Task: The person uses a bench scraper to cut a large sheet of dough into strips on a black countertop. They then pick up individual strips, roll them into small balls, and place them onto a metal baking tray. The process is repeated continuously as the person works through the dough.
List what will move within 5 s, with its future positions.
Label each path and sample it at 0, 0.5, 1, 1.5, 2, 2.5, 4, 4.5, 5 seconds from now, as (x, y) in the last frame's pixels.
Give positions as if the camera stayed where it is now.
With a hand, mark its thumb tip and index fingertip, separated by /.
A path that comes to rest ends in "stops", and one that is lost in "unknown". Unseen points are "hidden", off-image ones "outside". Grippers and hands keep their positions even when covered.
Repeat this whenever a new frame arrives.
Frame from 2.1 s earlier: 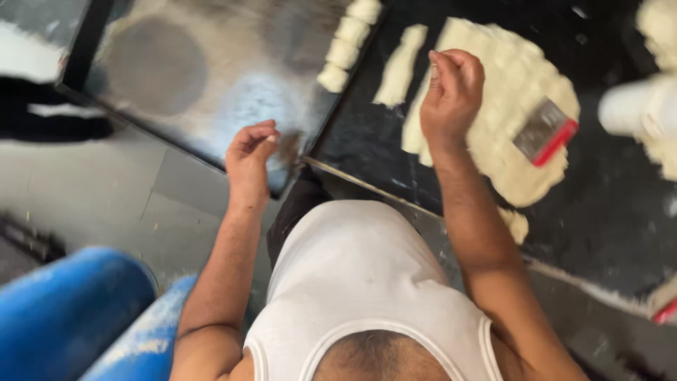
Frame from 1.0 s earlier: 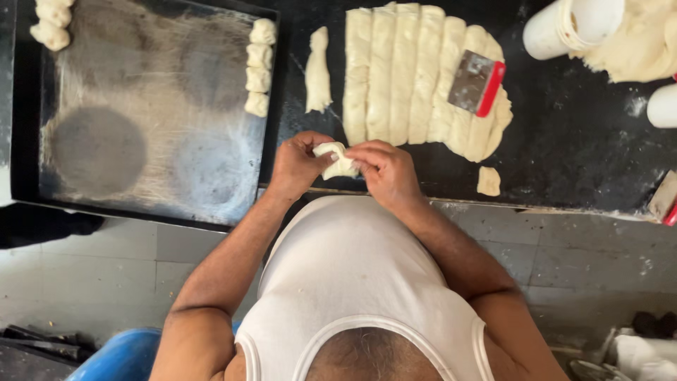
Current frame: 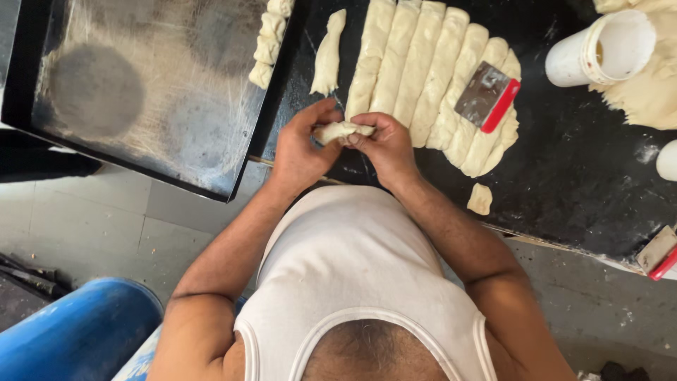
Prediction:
small dough piece: (342, 131) (373, 189) (329, 132) (316, 134) (224, 106) (237, 132) (294, 131) outside outside
left hand: (344, 141)/(333, 106) (323, 128)/(323, 127) (331, 144)/(324, 118) (316, 140)/(321, 124) (192, 136)/(189, 127) (253, 130)/(254, 121) (298, 137)/(305, 116) (233, 136)/(234, 126) (226, 144)/(228, 137)
right hand: (350, 136)/(351, 122) (395, 185)/(380, 180) (338, 127)/(346, 120) (316, 143)/(319, 126) (256, 109)/(260, 98) (262, 139)/(259, 121) (301, 149)/(305, 131) outside outside

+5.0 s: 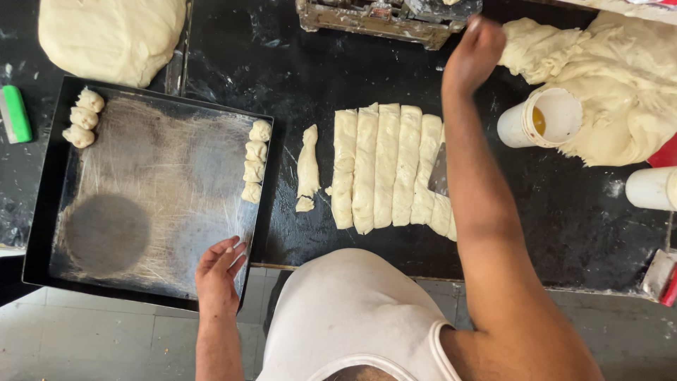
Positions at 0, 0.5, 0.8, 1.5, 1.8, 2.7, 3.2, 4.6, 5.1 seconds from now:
small dough piece: (444, 28) outside outside outside (393, 47) (258, 257) (232, 237) (264, 231) (264, 231)
small dough piece: (482, 254) (482, 254) (482, 254) (482, 254) (482, 254) (482, 254) (482, 254) (339, 237) (332, 236)
left hand: (231, 251)/(231, 243) (265, 233)/(265, 224) (264, 234)/(265, 226) (252, 228)/(253, 223) (264, 203)/(264, 197) (279, 246)/(272, 234) (239, 234)/(226, 225) (336, 245)/(338, 231) (332, 253)/(318, 227)
right hand: (476, 22)/(469, 27) (399, 170)/(398, 166) (467, 38)/(487, 15) outside (395, 63)/(397, 37) (278, 256)/(281, 254) (311, 252)/(315, 230) (344, 270)/(341, 267) (344, 237)/(341, 230)

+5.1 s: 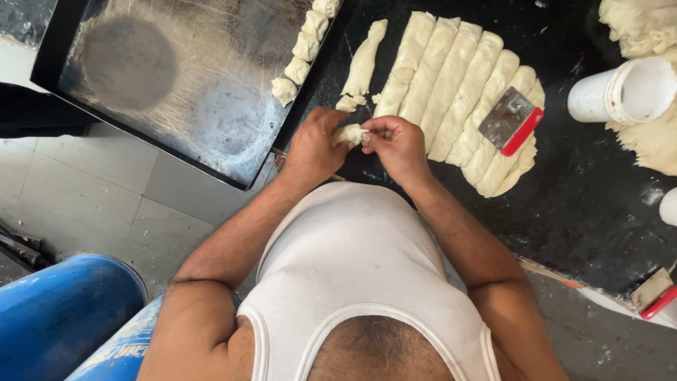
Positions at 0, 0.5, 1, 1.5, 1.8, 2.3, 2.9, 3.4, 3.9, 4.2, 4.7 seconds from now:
metal baking tray: (185, 64) (185, 64) (185, 64) (185, 64) (185, 64) (233, 98) (229, 104) (208, 107) (212, 105) (205, 98) (193, 91)
small dough piece: (350, 134) (347, 125) (313, 109) (286, 116) stops
left hand: (349, 143)/(345, 111) (339, 133)/(345, 114) (204, 136)/(198, 125) (240, 144)/(236, 133) (261, 145)/(257, 135) (304, 198)/(294, 147) (247, 206)/(244, 169) (186, 176)/(139, 161) (275, 184)/(226, 156) (264, 190)/(250, 157) (256, 187)/(257, 140)
right hand: (364, 134)/(363, 128) (347, 133)/(350, 124) (304, 106)/(306, 95) (425, 5)/(427, 3) (431, 61)/(430, 60) (437, 128)/(436, 124) (437, 130)/(436, 127) (445, 131)/(444, 129) (433, 141)/(433, 140) stops

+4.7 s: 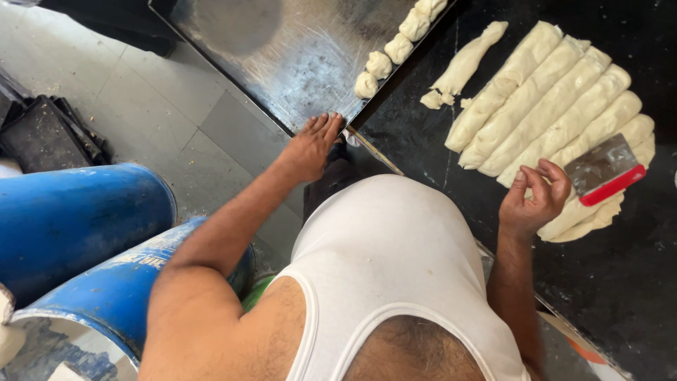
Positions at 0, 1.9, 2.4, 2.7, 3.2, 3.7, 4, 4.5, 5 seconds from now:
metal baking tray: (301, 44) (310, 15) stops
pink cloth: hidden outside (624, 122) (641, 200) outside hidden hidden hidden hidden
long dough strip: (502, 87) (502, 87) (502, 87) (502, 87) (502, 87) (502, 87) (514, 122) (640, 265) (557, 287)
left hand: (319, 158)/(338, 112) (315, 116)/(288, 86) (404, 162)/(406, 78) (558, 256)/(565, 158) (544, 295)/(629, 192) (345, 186)/(328, 132) (427, 141)/(437, 108) (488, 221)/(514, 200) (477, 240)/(470, 233)
right hand: (522, 170)/(522, 168) outside (550, 203)/(608, 169) outside outside unknown

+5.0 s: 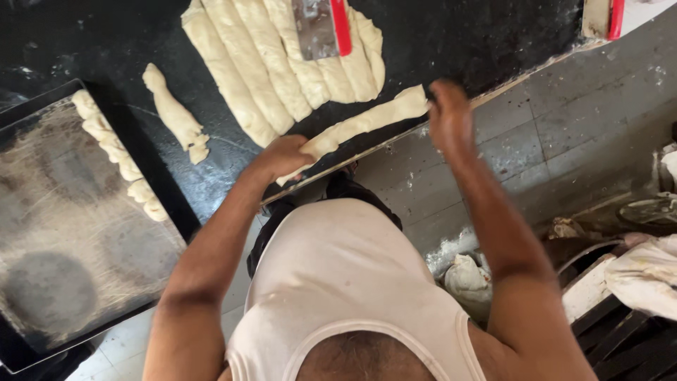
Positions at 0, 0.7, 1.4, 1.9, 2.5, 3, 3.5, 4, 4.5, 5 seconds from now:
red-handled bench scraper: (323, 26) (323, 26) (323, 26) (323, 26) outside (300, 113) (357, 92) (397, 86) (415, 72) (338, 7)
long dough strip: (360, 125) (344, 118) (339, 112) (333, 84) (236, 57) (236, 57) (236, 57) hidden hidden hidden
small dough piece: hidden hidden hidden hidden hidden (236, 129) (236, 129) (236, 129) (232, 156) (215, 163)
left hand: (315, 157)/(314, 154) (297, 155)/(288, 154) (304, 141)/(298, 141) (264, 136)/(261, 134) (197, 185)/(192, 174) (204, 178)/(208, 174) (215, 178)/(217, 168) (231, 176)/(229, 173) (240, 168)/(232, 169) (246, 156)/(231, 158)
right hand: (431, 100)/(436, 82) (363, 132)/(345, 123) (343, 144)/(319, 132) (323, 148)/(298, 140) outside (310, 104)/(301, 77) (362, 87)/(359, 63) (402, 77)/(401, 57) (418, 53)/(422, 27) (267, 104)/(260, 84)

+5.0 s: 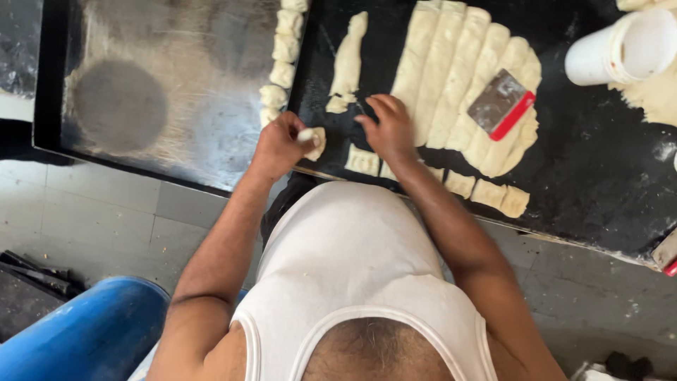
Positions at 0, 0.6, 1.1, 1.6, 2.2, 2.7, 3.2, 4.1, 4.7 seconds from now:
small dough piece: (312, 141) (297, 130) (307, 124) (326, 119) (305, 126) (285, 135) (212, 147) (134, 174) (134, 174)
small dough piece: (363, 160) (363, 160) (363, 160) (363, 160) (363, 160) (363, 160) (363, 160) (306, 168) (273, 144)
left hand: (316, 142)/(303, 135) (317, 130)/(315, 115) (318, 128)/(318, 110) (344, 133)/(333, 99) (327, 140)/(322, 104) (310, 129)/(314, 118) (243, 140)/(241, 130) (254, 152)/(251, 141) (296, 139)/(293, 123)
right hand: (362, 117)/(372, 100) (330, 128)/(327, 111) (323, 142)/(324, 129) (351, 120)/(349, 111) (350, 95)/(348, 94) (313, 147)/(308, 135) (277, 140)/(265, 117) (319, 174)/(321, 162) (286, 148)/(286, 135)

